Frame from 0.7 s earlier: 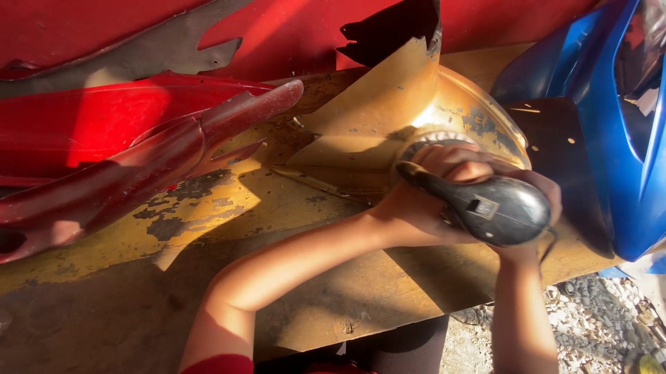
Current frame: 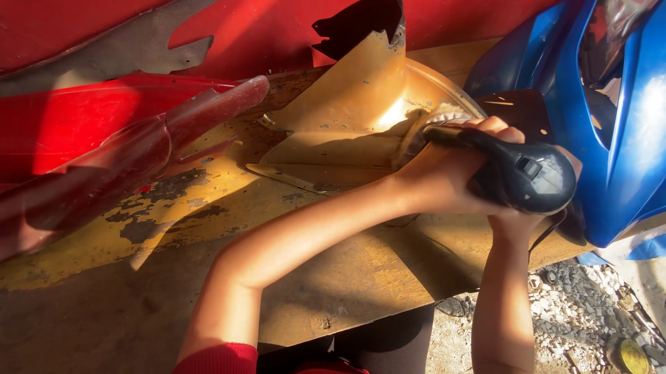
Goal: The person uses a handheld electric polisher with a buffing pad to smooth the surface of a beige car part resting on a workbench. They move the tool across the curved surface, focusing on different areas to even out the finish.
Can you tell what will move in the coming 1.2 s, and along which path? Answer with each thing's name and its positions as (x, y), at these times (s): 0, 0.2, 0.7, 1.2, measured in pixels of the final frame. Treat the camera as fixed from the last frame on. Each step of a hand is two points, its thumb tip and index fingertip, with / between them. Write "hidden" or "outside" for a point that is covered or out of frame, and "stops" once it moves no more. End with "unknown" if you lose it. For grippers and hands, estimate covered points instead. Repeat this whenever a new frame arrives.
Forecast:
black electric polisher with buffing pad: (510, 169) (531, 195) (554, 196) (577, 208)
left hand: (515, 214)/(516, 157) (532, 232)/(541, 179) (552, 236)/(569, 180) (558, 247)/(605, 192)
right hand: (497, 165)/(532, 161) (523, 174)/(556, 165) (544, 193)/(583, 191) (540, 214)/(629, 216)

